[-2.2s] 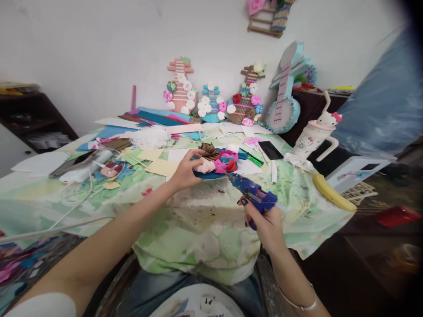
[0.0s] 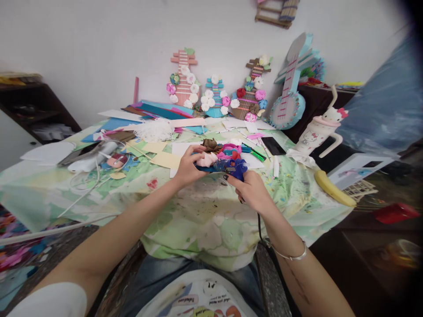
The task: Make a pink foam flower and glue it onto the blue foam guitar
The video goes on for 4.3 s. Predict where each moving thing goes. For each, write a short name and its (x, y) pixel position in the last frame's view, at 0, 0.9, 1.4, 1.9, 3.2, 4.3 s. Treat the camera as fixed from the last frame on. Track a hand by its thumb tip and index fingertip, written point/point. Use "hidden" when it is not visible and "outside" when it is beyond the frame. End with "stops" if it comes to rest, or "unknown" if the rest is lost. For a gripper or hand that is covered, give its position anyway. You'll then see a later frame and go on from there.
blue hot glue gun: (234, 167) (237, 167) (247, 170) (263, 175) (278, 185) (283, 185)
left hand: (211, 169)/(209, 161) (211, 170)/(210, 161) (212, 171)/(210, 164) (213, 171)/(213, 167) (202, 172)/(206, 172) (220, 183)/(237, 163)
right hand: (228, 176)/(237, 190) (229, 175)/(239, 190) (238, 178)/(242, 190) (249, 183)/(253, 193) (255, 190)/(259, 190) (264, 189)/(267, 189)

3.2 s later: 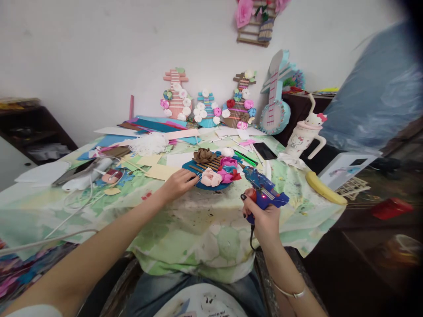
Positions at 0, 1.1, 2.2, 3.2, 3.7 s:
blue hot glue gun: (264, 189) (270, 188) (275, 189) (247, 188) (246, 188)
left hand: (195, 181)/(199, 181) (213, 191)/(227, 170) (229, 175)/(233, 171) (226, 173)/(227, 173) (226, 172)/(227, 173)
right hand: (243, 195)/(248, 195) (253, 194)/(257, 194) (259, 194)/(262, 194) (238, 192)/(246, 204) (237, 191)/(243, 201)

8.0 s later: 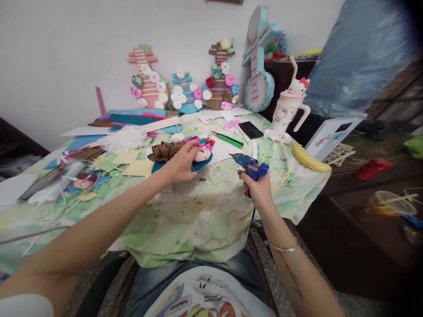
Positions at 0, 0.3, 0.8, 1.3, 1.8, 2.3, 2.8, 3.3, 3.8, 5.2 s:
blue foam guitar with flowers: (180, 156) (178, 151) (174, 155) (179, 158) (176, 155) (174, 156) (163, 130) (160, 132) (162, 129) (163, 150)
blue hot glue gun: (252, 167) (253, 166) (252, 166) (259, 161) (264, 157) (277, 163) stops
left hand: (195, 171)/(205, 153) (179, 166)/(185, 150) (173, 172)/(181, 158) (197, 174)/(195, 149) (160, 180)/(155, 193) (166, 166)/(170, 163) (171, 147)/(172, 142) (170, 155)/(173, 159) (171, 156)/(174, 159) (149, 166)/(151, 158)

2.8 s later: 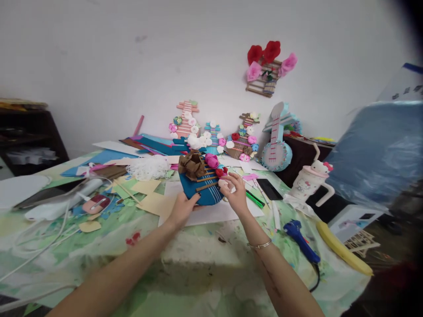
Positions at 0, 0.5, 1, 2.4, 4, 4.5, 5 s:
blue foam guitar with flowers: (200, 176) (195, 176) (197, 173) (195, 197) (199, 223) stops
blue hot glue gun: (299, 239) (299, 239) (299, 239) (299, 239) (299, 239) (279, 214) (252, 181)
left hand: (202, 195)/(202, 188) (198, 202)/(197, 207) (199, 205)/(199, 207) (173, 209)/(176, 198) (177, 199)/(169, 194) (173, 199)/(171, 200) (178, 202)/(171, 204)
right hand: (222, 187)/(222, 179) (218, 189)/(221, 181) (220, 188)/(222, 182) (260, 184)/(255, 187) unknown

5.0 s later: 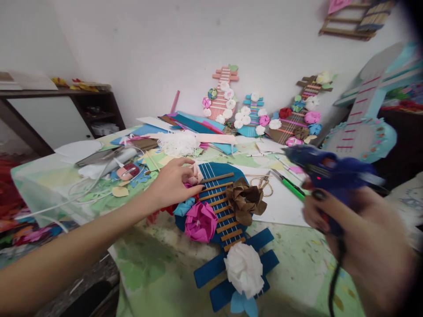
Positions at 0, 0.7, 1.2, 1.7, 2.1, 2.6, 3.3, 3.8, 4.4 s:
blue hot glue gun: (334, 176) (248, 152) (243, 173) (229, 176) (227, 176) (223, 177) (227, 175) (230, 174) (236, 173)
left hand: (201, 186)/(192, 186) (201, 178)/(193, 181) (199, 176)/(195, 179) (199, 174)/(198, 179) (199, 175)/(197, 179) (198, 175)/(196, 181) (198, 175)/(197, 179) (199, 177)/(197, 181) (200, 180)/(200, 179)
right hand: (310, 202)/(318, 200) (242, 161)/(239, 162) (231, 176)/(231, 178) (221, 184)/(225, 186) (219, 184)/(223, 187) (217, 184)/(220, 186) (221, 181)/(222, 181) (225, 182)/(224, 181) (228, 182)/(231, 182)

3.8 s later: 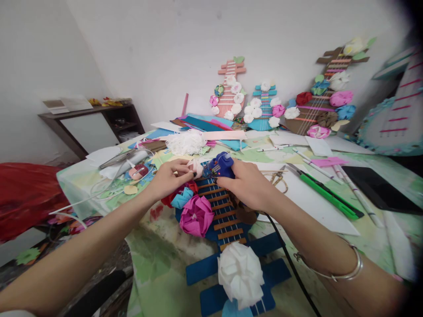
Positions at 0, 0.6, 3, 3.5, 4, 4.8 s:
blue foam guitar with flowers: (224, 217) (225, 218) (241, 143) (230, 137) (226, 131) (232, 137)
blue hot glue gun: (220, 166) (223, 165) outside stops
left hand: (197, 173)/(197, 178) (197, 176)/(199, 175) (217, 161)/(218, 154) (216, 165)/(217, 152) (215, 164)/(215, 149) (221, 170)/(222, 154)

